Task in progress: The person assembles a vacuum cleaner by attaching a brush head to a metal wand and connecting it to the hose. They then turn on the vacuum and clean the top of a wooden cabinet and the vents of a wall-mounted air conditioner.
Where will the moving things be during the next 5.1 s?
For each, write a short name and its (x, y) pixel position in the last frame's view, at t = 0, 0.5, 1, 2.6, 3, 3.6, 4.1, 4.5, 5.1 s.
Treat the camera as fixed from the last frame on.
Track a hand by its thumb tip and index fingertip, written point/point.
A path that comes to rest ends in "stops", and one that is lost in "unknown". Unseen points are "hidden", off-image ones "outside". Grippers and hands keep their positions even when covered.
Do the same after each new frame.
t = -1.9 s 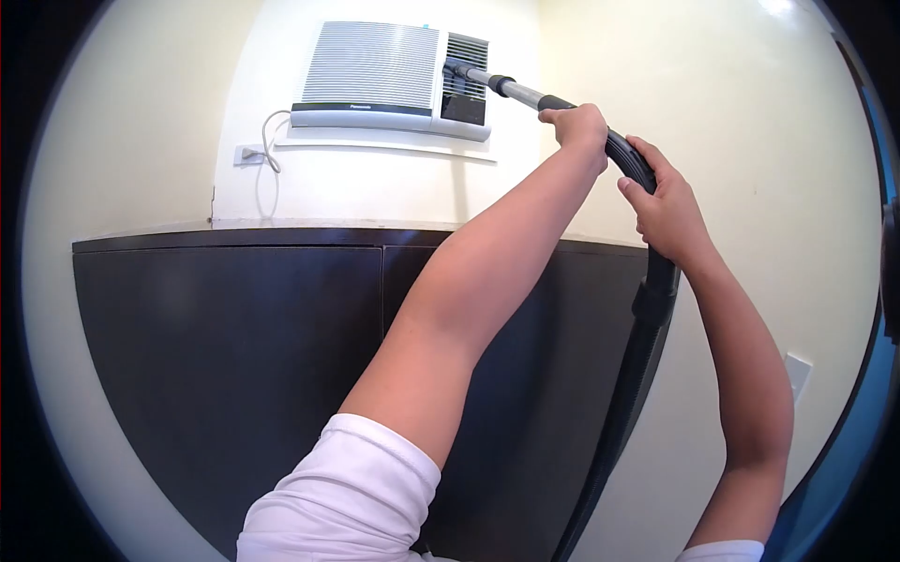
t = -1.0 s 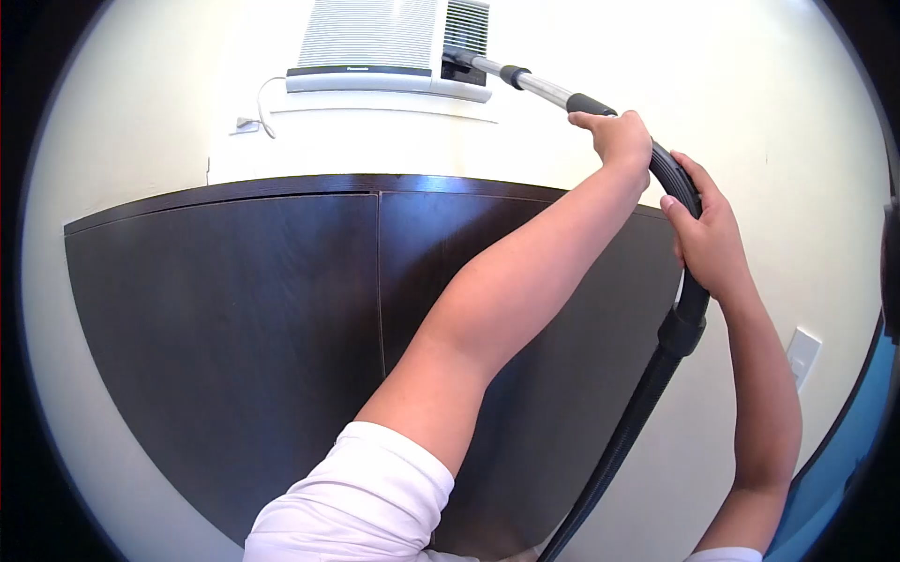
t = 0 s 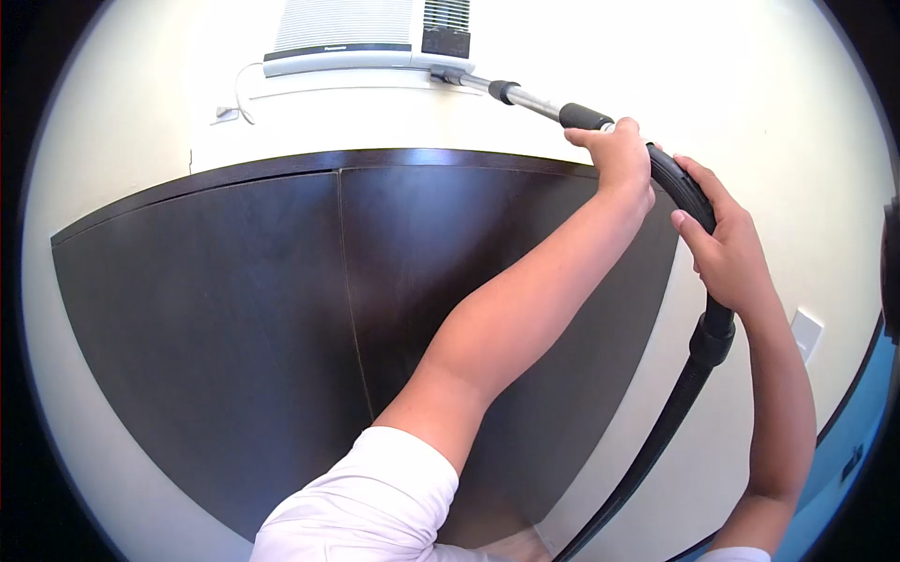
metal vacuum wand with brush head and black hose: (548, 110) (541, 120) (536, 158) hidden (665, 179) (698, 177) (715, 151) (715, 145) (693, 147)
left hand: (630, 121)/(595, 124) (623, 126)/(588, 133) (625, 141)/(619, 153) unknown

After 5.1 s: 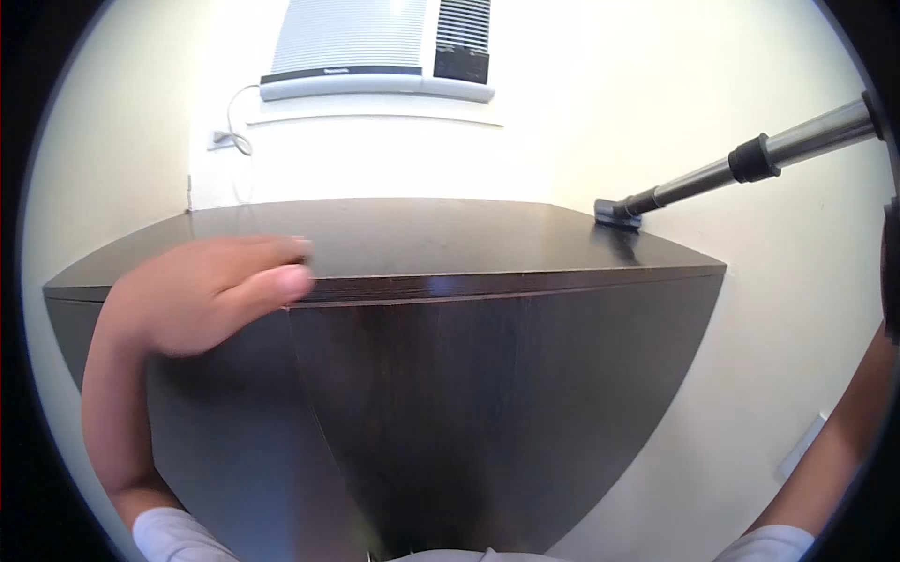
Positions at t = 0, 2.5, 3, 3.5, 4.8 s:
metal vacuum wand with brush head and black hose: (809, 140) hidden hidden (726, 164) hidden

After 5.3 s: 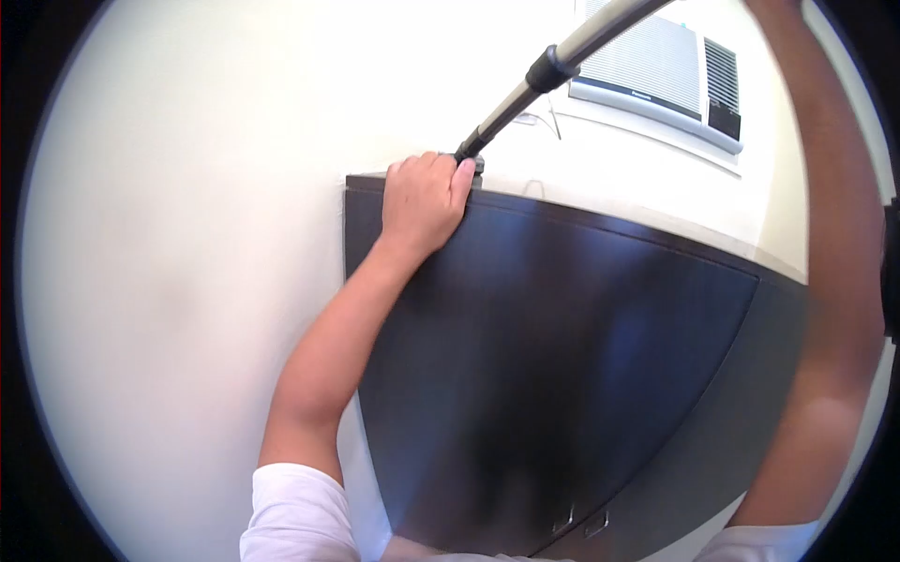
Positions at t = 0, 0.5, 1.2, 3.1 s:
metal vacuum wand with brush head and black hose: (605, 28) (544, 67) (537, 76) hidden
left hand: (468, 168)/(449, 182) (441, 157)/(426, 172) (372, 163)/(368, 172) unknown

